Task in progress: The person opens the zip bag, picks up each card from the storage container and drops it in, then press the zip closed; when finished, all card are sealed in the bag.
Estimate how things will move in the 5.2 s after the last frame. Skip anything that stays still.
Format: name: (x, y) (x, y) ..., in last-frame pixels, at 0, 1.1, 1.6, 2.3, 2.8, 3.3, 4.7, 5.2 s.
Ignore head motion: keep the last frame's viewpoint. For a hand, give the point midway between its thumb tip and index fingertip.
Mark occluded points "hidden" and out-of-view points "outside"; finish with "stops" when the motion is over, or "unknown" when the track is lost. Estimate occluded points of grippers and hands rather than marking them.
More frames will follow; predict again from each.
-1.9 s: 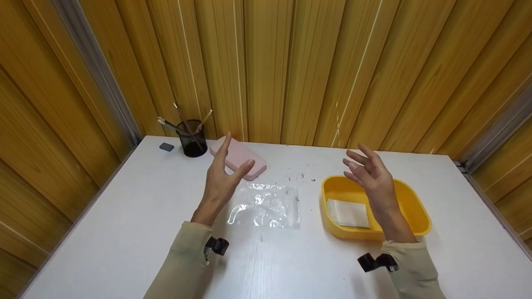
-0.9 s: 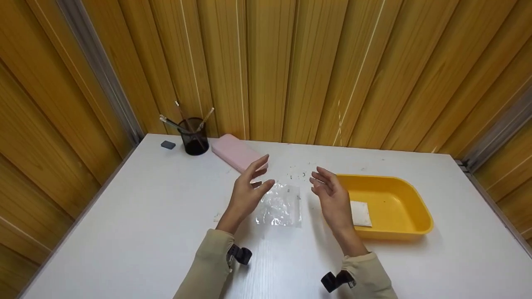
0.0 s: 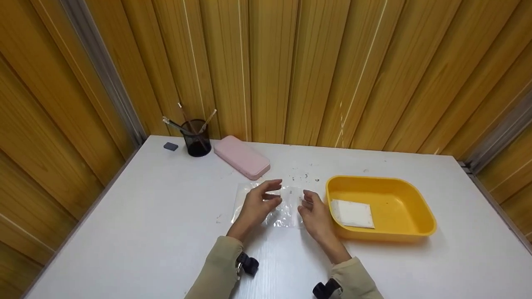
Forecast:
clear plastic zip bag: (274, 207) (271, 207) (273, 205) (277, 180) (274, 174) (274, 175) (278, 171) (278, 169)
left hand: (286, 193) (289, 201) (291, 197) (296, 191) (297, 191) (299, 194) (296, 190) (292, 188)
right hand: (306, 201) (294, 201) (293, 200) (298, 196) (299, 194) (300, 195) (302, 193) (306, 193)

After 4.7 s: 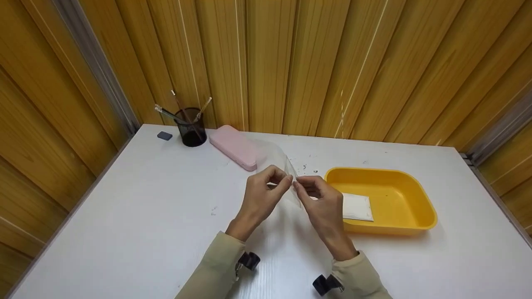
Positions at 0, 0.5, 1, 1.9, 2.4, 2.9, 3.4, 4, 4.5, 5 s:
clear plastic zip bag: (275, 164) (275, 162) (279, 159) (290, 164) (287, 157) (289, 160) (289, 162) (288, 162) (289, 163) (284, 171)
left hand: (294, 182) (290, 181) (294, 183) (286, 181) (291, 178) (284, 180) (280, 180) (275, 178) (283, 180) (276, 180)
right hand: (300, 186) (304, 185) (306, 189) (316, 188) (304, 187) (310, 190) (313, 190) (317, 188) (313, 183) (308, 186)

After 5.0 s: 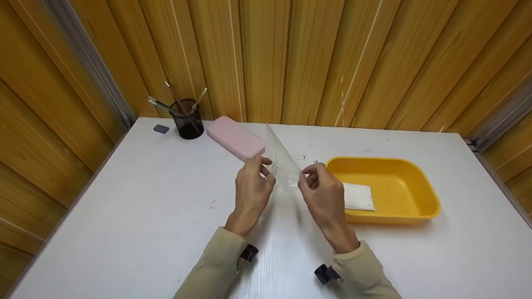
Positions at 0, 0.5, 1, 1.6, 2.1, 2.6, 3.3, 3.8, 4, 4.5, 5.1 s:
left hand: (274, 172) (271, 171) (279, 168) (265, 168) (274, 167) (278, 172) (278, 177) (278, 172) (283, 168) (286, 165) (266, 158)

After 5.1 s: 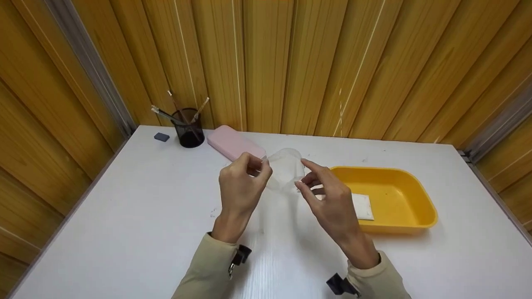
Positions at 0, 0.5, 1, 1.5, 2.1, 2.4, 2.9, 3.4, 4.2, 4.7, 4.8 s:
clear plastic zip bag: (283, 176) (285, 184) (286, 187) (283, 183) (283, 181) stops
white card: (361, 206) (361, 206) (361, 206) (361, 206) (361, 206) (351, 204) (351, 202) (351, 202) (351, 196) (353, 179) (353, 175)
right hand: (303, 178) (314, 178) (316, 177) (349, 158) (365, 189) (366, 199) (370, 203) (368, 200) (373, 195) (381, 174) (381, 168)

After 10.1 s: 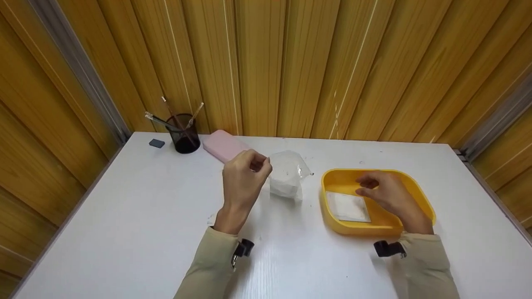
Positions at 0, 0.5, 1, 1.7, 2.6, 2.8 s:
white card: (348, 207) (349, 207) (349, 205) (351, 201) (355, 178) (353, 166)
right hand: (361, 190) (361, 205) (363, 204) (367, 197) (383, 168) (382, 157)

